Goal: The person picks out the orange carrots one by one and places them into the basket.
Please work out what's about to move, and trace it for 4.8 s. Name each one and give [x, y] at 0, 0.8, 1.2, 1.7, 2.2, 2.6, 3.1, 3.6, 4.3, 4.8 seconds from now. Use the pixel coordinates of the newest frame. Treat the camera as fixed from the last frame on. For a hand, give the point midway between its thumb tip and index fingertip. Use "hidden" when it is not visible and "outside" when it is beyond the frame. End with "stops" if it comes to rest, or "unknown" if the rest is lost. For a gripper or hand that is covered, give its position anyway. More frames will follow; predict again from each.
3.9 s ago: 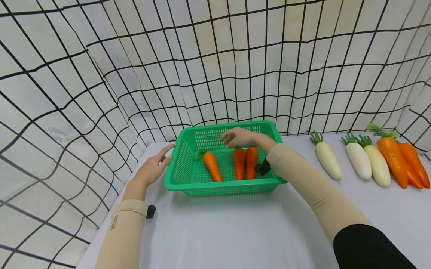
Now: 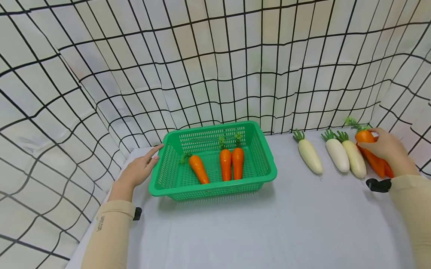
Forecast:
slender light-orange carrot: [370, 150] [346, 138] [330, 133] [303, 129] [277, 125] [257, 120] [234, 125] [222, 132] [212, 145] [213, 152]
right hand: [356, 135] [335, 122] [320, 116] [292, 112] [265, 110] [246, 106] [224, 112] [214, 120] [202, 133] [203, 139]

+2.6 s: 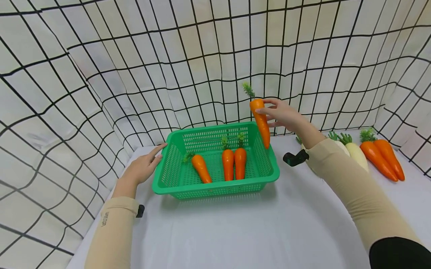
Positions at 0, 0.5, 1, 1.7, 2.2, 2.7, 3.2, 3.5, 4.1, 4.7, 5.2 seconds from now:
slender light-orange carrot: [261, 120] [238, 125] [226, 132] [215, 145] [216, 152] [217, 159] [218, 163] stops
right hand: [250, 106] [228, 113] [217, 120] [205, 133] [206, 139] [208, 146] [209, 150] [208, 151] [210, 149] [219, 134] [236, 130]

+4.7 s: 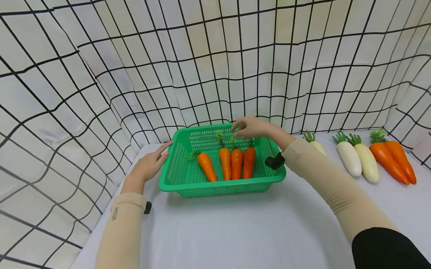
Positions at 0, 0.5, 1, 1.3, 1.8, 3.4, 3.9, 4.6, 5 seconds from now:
orange carrot with long leaves: [401, 160] [401, 160] [401, 160] [401, 160] hidden hidden hidden [412, 139] [401, 131]
right hand: [225, 133] [242, 129] [277, 126] [302, 126] [345, 125] unknown

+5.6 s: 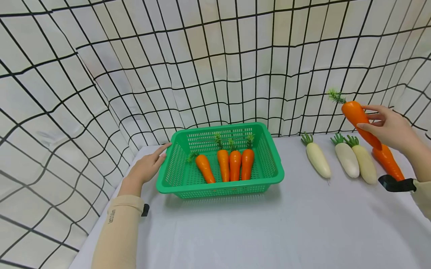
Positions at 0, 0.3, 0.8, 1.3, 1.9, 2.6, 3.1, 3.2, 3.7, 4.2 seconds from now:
orange carrot with long leaves: [360, 122] [341, 120] [306, 120] [281, 118] [255, 123] [235, 129] [224, 136] [223, 137] [217, 143] [214, 148]
right hand: [352, 114] [331, 113] [295, 113] [271, 111] [245, 111] [224, 119] [213, 127] [212, 128] [206, 134] [202, 138]

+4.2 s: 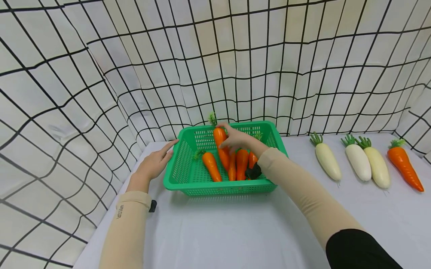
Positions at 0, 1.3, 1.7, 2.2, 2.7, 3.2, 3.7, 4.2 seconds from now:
orange carrot with long leaves: [222, 146] [222, 163] stops
right hand: [210, 136] [210, 153] [212, 153] [218, 140] [231, 126] [260, 119] [306, 118] [345, 127]

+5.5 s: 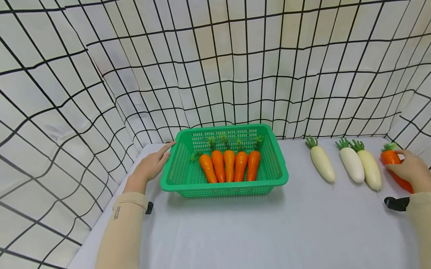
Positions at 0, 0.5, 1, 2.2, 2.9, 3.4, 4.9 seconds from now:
deep-orange carrot with short leaves: hidden hidden [389, 154] [326, 134] [276, 134] [246, 137] [206, 138]

